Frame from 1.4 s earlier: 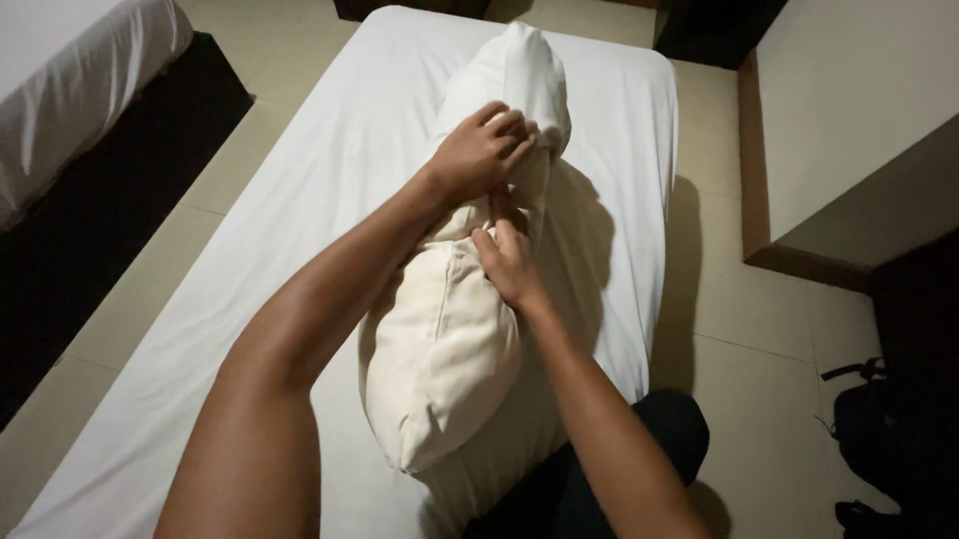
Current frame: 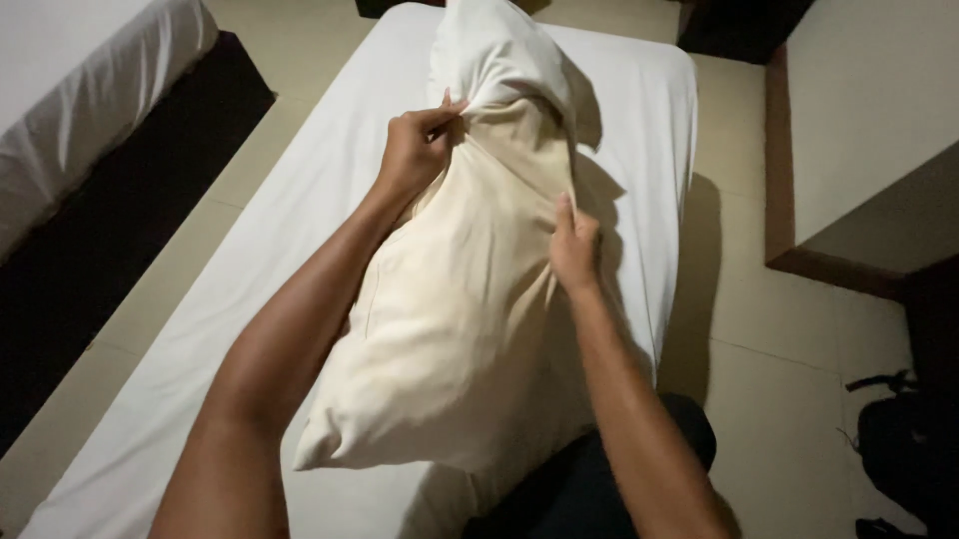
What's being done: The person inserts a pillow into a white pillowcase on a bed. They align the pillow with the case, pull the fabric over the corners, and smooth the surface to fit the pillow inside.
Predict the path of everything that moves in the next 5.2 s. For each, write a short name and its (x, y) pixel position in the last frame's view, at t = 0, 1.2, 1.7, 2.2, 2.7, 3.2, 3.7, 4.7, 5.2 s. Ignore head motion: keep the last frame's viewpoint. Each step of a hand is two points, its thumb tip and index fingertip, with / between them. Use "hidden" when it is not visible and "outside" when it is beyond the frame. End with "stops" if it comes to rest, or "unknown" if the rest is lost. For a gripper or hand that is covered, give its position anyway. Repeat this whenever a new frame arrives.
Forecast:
cream pillow: (457, 269) (490, 289) (487, 290) (496, 297) (483, 284) (494, 293) (488, 281) (498, 295) (500, 286)
white pillowcase: (502, 57) (396, 135) (404, 126) (394, 160) (395, 147) (405, 146) (415, 142) (440, 152) (442, 155)
left hand: (462, 129)/(477, 109) (382, 219)/(364, 187) (383, 187)/(366, 154) (441, 243)/(438, 211) (463, 191)/(460, 165) (490, 153)/(483, 133) (512, 150)/(510, 149) (515, 194)/(523, 192) (459, 236)/(448, 209)
right hand: (567, 199)/(559, 240) (452, 237)/(442, 196) (422, 248)/(416, 200) (451, 249)/(457, 237) (515, 226)/(541, 202) (511, 215)/(528, 176) (502, 215)/(519, 181) (503, 252)/(526, 242) (556, 268)/(573, 246)

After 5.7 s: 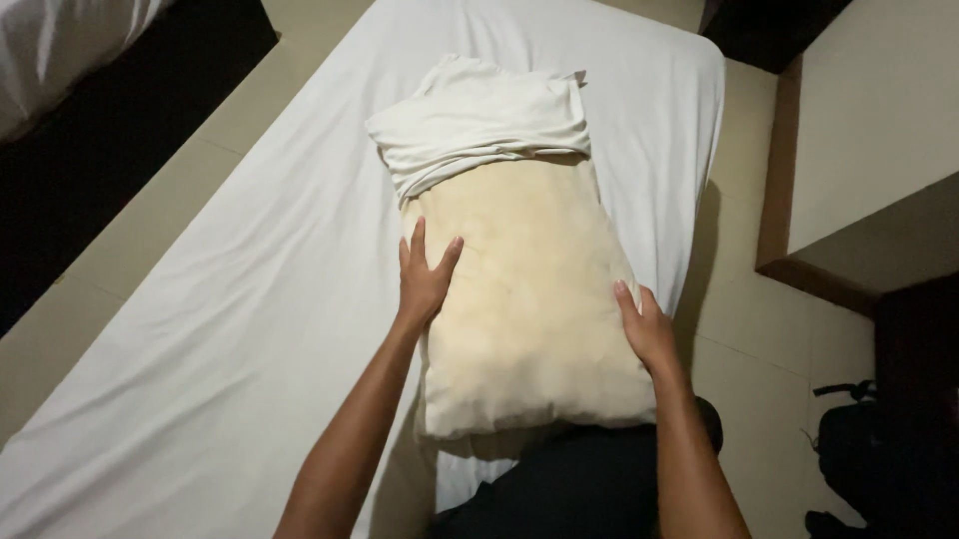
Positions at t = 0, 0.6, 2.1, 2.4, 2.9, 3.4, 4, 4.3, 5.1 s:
cream pillow: (517, 262) (527, 315) (504, 316) (501, 313) (506, 314) (505, 319) (517, 315) (518, 319) (528, 317)
white pillowcase: (482, 120) (482, 120) (493, 137) (499, 157) (512, 162) (527, 168) (541, 167) (539, 176) (543, 178)
left hand: (462, 239)/(422, 219) (464, 298)/(436, 271) (517, 210)/(518, 203) (519, 245)/(516, 245) (505, 266)/(502, 259) (509, 264)/(517, 235) (440, 229)/(447, 219) (439, 268)/(448, 238) (483, 220)/(491, 197)
right hand: (617, 283)/(627, 287) (647, 358)/(655, 364) (522, 266)/(534, 235) (601, 224)/(594, 217) (629, 213)/(616, 212) (650, 252)/(630, 248) (636, 256)/(651, 262) (636, 258)/(639, 258) (633, 284)/(629, 261)

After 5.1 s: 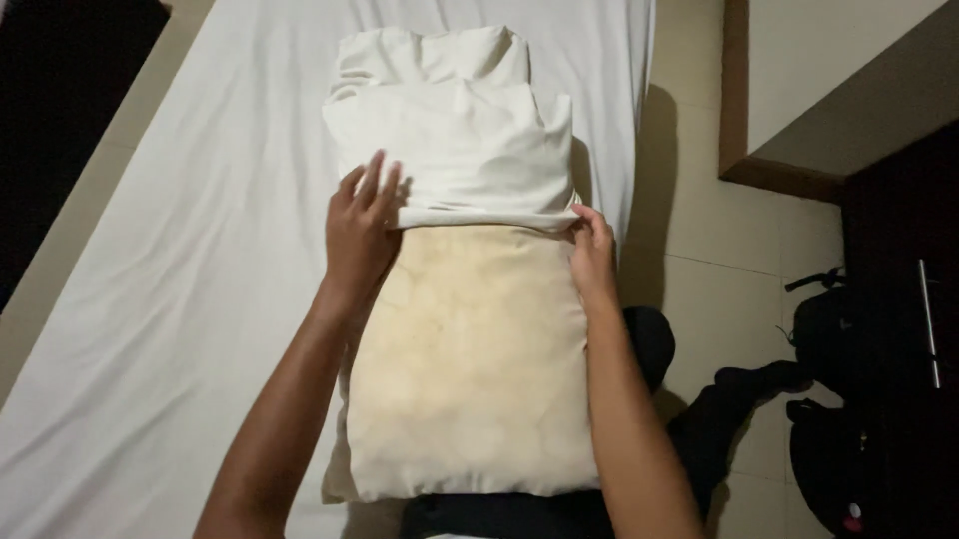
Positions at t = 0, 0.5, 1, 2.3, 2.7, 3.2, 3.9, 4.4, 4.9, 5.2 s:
cream pillow: (472, 284) (467, 289) (471, 287) (471, 286) (474, 291) (463, 291) (451, 295) (454, 295) (456, 292) (448, 295)
white pillowcase: (450, 135) (445, 135) (448, 134) (458, 137) (459, 146) (438, 154) (434, 154) (433, 152) (426, 150) (422, 153)
left hand: (399, 191)/(402, 164) (540, 218)/(551, 192) (581, 209)/(576, 212) (471, 217)/(483, 172) (409, 260)/(412, 215) (422, 261)/(415, 241) (351, 237)/(344, 221) (347, 238)/(332, 220) (336, 282)/(328, 265) (357, 262)/(349, 232)
right hand: (578, 229)/(571, 206) (568, 239)/(557, 230) (576, 244)/(568, 229) (528, 228)/(542, 249) (509, 256)/(549, 267) (474, 261)/(484, 244) (410, 260)/(434, 260) (404, 266)/(434, 265) (420, 260)/(438, 264) (422, 268)/(447, 270)

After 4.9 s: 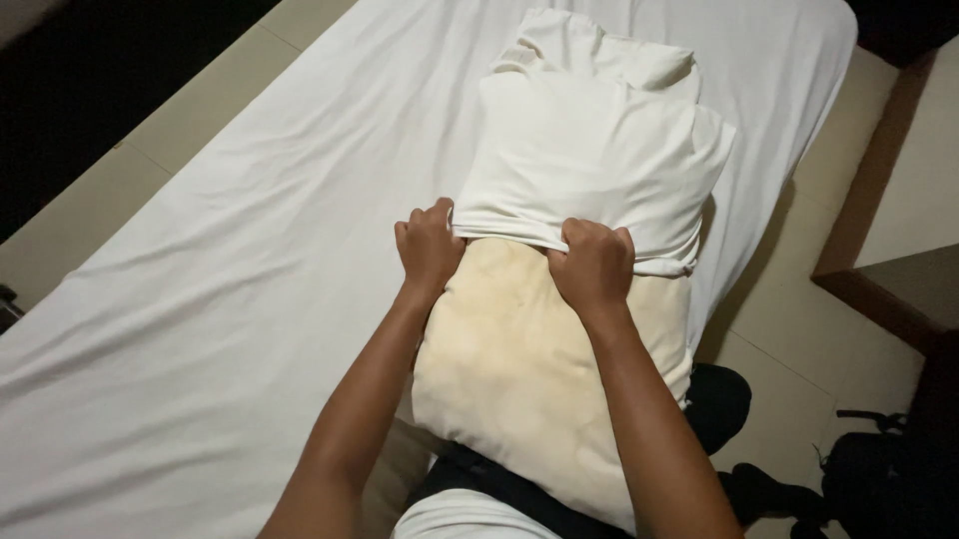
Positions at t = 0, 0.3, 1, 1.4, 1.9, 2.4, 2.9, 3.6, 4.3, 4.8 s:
cream pillow: (566, 284) (567, 284) (565, 276) (564, 286) (640, 259) (653, 239) (589, 191) (507, 185) (545, 243) (536, 257)
white pillowcase: (599, 142) (604, 144) (596, 132) (601, 135) (684, 98) (749, 50) (689, 37) (574, 36) (564, 97) (550, 114)
left hand: (453, 230)/(453, 212) (493, 221)/(503, 190) (611, 248)/(627, 217) (615, 250)/(619, 220) (648, 183)/(685, 164) (674, 142)/(716, 86) (596, 139)/(662, 95) (469, 113)/(489, 89) (494, 221)/(467, 148) (518, 177)/(519, 135)
right hand: (551, 242)/(568, 252) (551, 250)/(576, 261) (654, 268)/(682, 261) (680, 283)/(651, 281) (763, 242)/(745, 246) (730, 177)/(721, 167) (598, 176)/(597, 181) (561, 245)/(582, 204) (631, 240)/(642, 239) (603, 256)/(628, 245)

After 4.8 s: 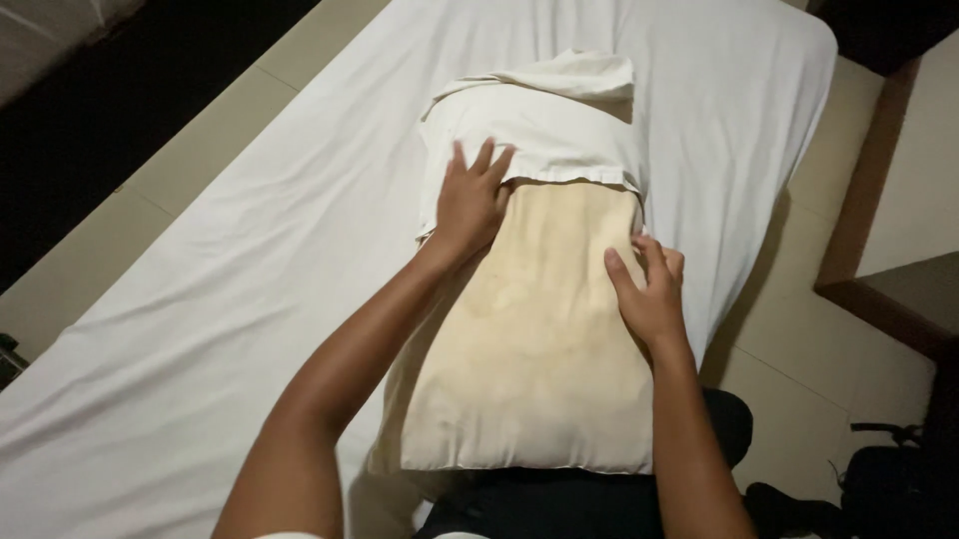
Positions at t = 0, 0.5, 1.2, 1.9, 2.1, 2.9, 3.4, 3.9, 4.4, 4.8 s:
cream pillow: (536, 262) (523, 263) (524, 272) (524, 271) (528, 271) (510, 236) (522, 259) (521, 265) (522, 261) (525, 257)
white pillowcase: (539, 127) (518, 126) (545, 149) (532, 146) (529, 153) (504, 140) (517, 143) (534, 146) (536, 140) (551, 139)
left hand: (515, 188)/(514, 149) (630, 194)/(628, 182) (618, 285)/(627, 272) (589, 201)/(584, 183) (596, 217)/(591, 197) (580, 212)/(582, 194) (596, 221)/(592, 217) (598, 272)/(612, 219) (637, 249)/(630, 238) (652, 271)/(640, 268)
right hand: (600, 256)/(625, 246) (620, 227)/(659, 232) (615, 271)/(649, 228) (618, 177)/(607, 159) (572, 152)/(571, 135) (518, 87)/(528, 65) (562, 143)/(568, 117) (612, 261)/(625, 226) (636, 277)/(625, 285) (641, 283)/(631, 293)

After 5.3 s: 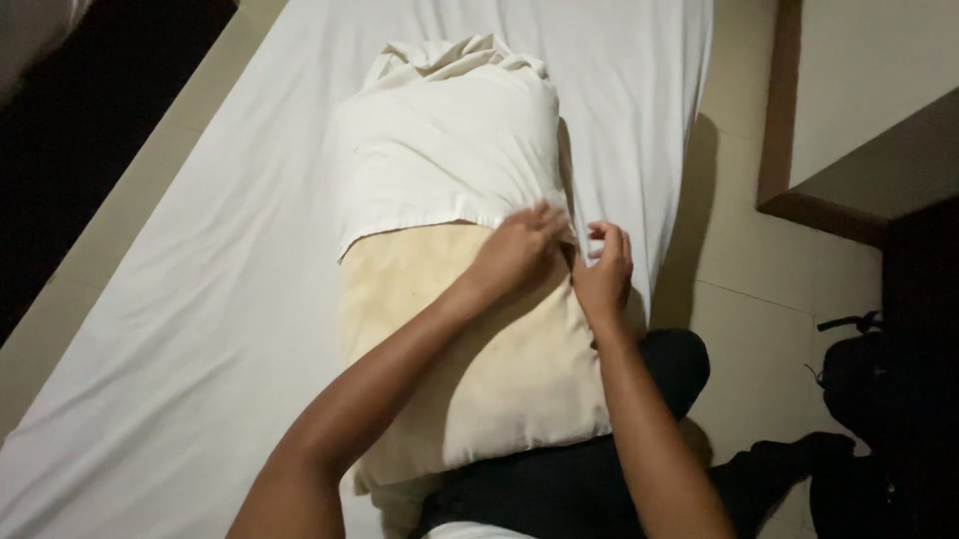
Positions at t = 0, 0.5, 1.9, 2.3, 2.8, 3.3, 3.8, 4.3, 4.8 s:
cream pillow: (468, 262) (457, 257) (451, 264) (450, 269) (460, 272) (446, 265) (440, 267) (460, 266) (460, 258)
white pillowcase: (453, 142) (440, 143) (437, 162) (461, 175) (440, 181) (440, 169) (433, 175) (453, 174) (449, 163)
left hand: (557, 251)/(569, 220) (488, 287)/(462, 236) (450, 347)/(382, 287) (456, 352)/(400, 292) (457, 359)/(428, 313) (480, 347)/(456, 288) (523, 339)/(514, 282) (505, 318)/(496, 282) (512, 257)/(513, 246)
right hand: (580, 247)/(593, 226) (500, 225)/(499, 198) (389, 268)/(381, 237) (384, 273)/(382, 266) (385, 316)/(375, 310) (539, 257)/(534, 218) (553, 237)/(553, 260) (540, 278)/(570, 293) (533, 261)/(541, 259)

